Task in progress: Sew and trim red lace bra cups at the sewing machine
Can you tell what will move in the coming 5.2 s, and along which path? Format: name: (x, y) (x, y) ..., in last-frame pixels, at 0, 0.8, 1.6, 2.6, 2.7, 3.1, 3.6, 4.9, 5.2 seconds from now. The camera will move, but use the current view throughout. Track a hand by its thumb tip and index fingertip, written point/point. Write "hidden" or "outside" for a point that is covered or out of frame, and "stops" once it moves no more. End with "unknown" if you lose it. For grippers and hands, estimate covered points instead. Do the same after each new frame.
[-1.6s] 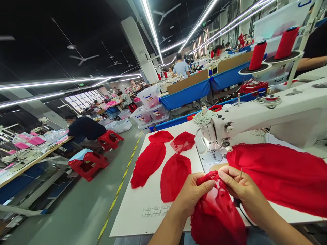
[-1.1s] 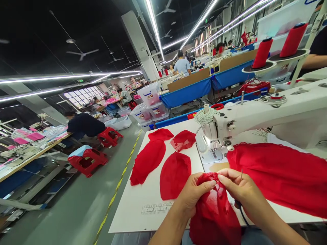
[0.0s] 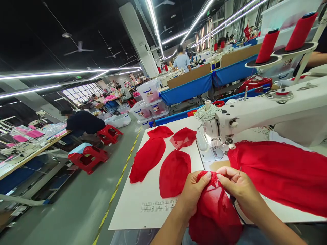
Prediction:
red lace bra cup: (215, 211) (215, 183) (213, 181) (298, 205) (316, 210) hidden hidden hidden hidden
red lace bra cup: (175, 174) (175, 174) (175, 174) (175, 174) (175, 174) (175, 174) (172, 179) (225, 196) (208, 200)
small dark-handled scissors: (234, 197) (270, 202) (251, 211) hidden hidden hidden hidden (249, 172) (238, 181)
left hand: (213, 174)/(211, 187) (201, 168)/(209, 166) (203, 168)/(201, 163) unknown
right hand: (214, 176)/(217, 183) (245, 197)/(238, 202) (238, 179)/(245, 201) unknown

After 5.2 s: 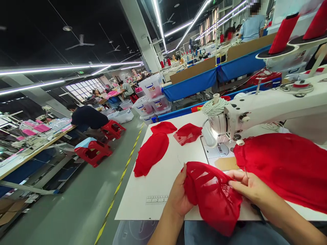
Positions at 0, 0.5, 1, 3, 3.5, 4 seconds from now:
red lace bra cup: (214, 195) (210, 180) (215, 179) (214, 186) (216, 192) (223, 196)
small dark-handled scissors: (247, 177) (247, 209) (258, 207) hidden hidden hidden
left hand: (188, 163)/(197, 169) (189, 165)/(196, 163) (199, 163)/(206, 162) (193, 155)/(193, 160) (190, 149)/(189, 158) (228, 169)/(222, 176)
right hand: (223, 184)/(223, 183) (231, 180)/(225, 178) (235, 178)/(233, 185) unknown

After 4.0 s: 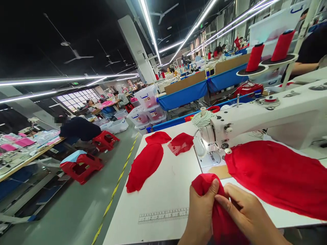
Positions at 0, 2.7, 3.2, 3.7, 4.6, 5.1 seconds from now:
red lace bra cup: (219, 208) (215, 210) (223, 207) (205, 206) (226, 201) (223, 203)
left hand: (217, 178)/(213, 185) (205, 172)/(207, 179) (200, 171)/(204, 178) (185, 166)/(188, 172) (221, 189)/(221, 195) (224, 181)/(230, 188)

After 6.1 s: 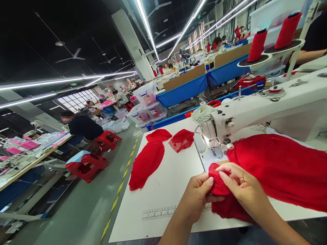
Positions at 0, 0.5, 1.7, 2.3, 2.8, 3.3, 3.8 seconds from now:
red lace bra cup: (225, 191) (225, 192) (221, 184) (219, 186) (211, 183) (214, 185) (211, 182)
small dark-handled scissors: hidden hidden (261, 208) (257, 210) (254, 213) (256, 217) (252, 211)
left hand: (218, 178)/(225, 181) (208, 173)/(215, 174) (192, 163)/(203, 167) (199, 172)/(204, 170) (193, 164)/(192, 168) (196, 169)/(198, 171) (197, 169)/(196, 170)
right hand: (219, 172)/(216, 173) (226, 169)/(226, 174) (239, 177)/(245, 185) (234, 181)/(237, 182) (234, 179)/(240, 198) (237, 182)/(246, 199) (243, 176)/(248, 195)

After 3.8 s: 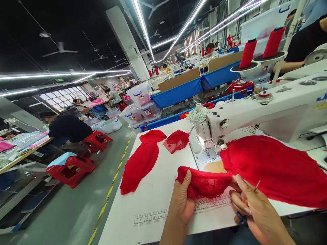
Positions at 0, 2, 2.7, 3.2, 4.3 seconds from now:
red lace bra cup: (205, 183) (216, 187) (213, 194) (206, 188) (202, 186)
small dark-handled scissors: (244, 210) (239, 227) hidden hidden (227, 211)
left hand: (192, 170)/(191, 171) (189, 178)/(208, 175) (211, 185)/(210, 177) unknown
right hand: (237, 176)/(241, 195) (224, 191)/(228, 207) (212, 199)/(208, 197) (215, 187)/(215, 208) (215, 184)/(222, 207)

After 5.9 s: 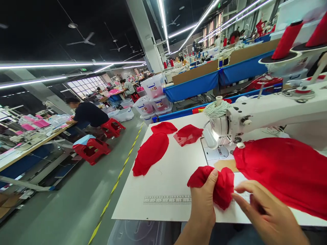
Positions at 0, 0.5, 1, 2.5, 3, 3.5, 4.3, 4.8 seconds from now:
red lace bra cup: (216, 184) (220, 194) (224, 198) (224, 202) (224, 201) (221, 202) (236, 205) (233, 209)
left hand: (217, 169)/(217, 182) (217, 170)/(213, 174) (211, 167)/(210, 173) (216, 180)/(214, 182) (217, 179)/(214, 186) (204, 166)/(207, 175) (218, 178)/(222, 186) (221, 181)/(226, 184)
right hand: (238, 197)/(240, 193) (228, 199)/(236, 217) (239, 195)/(242, 210) (235, 209)/(242, 222) unknown

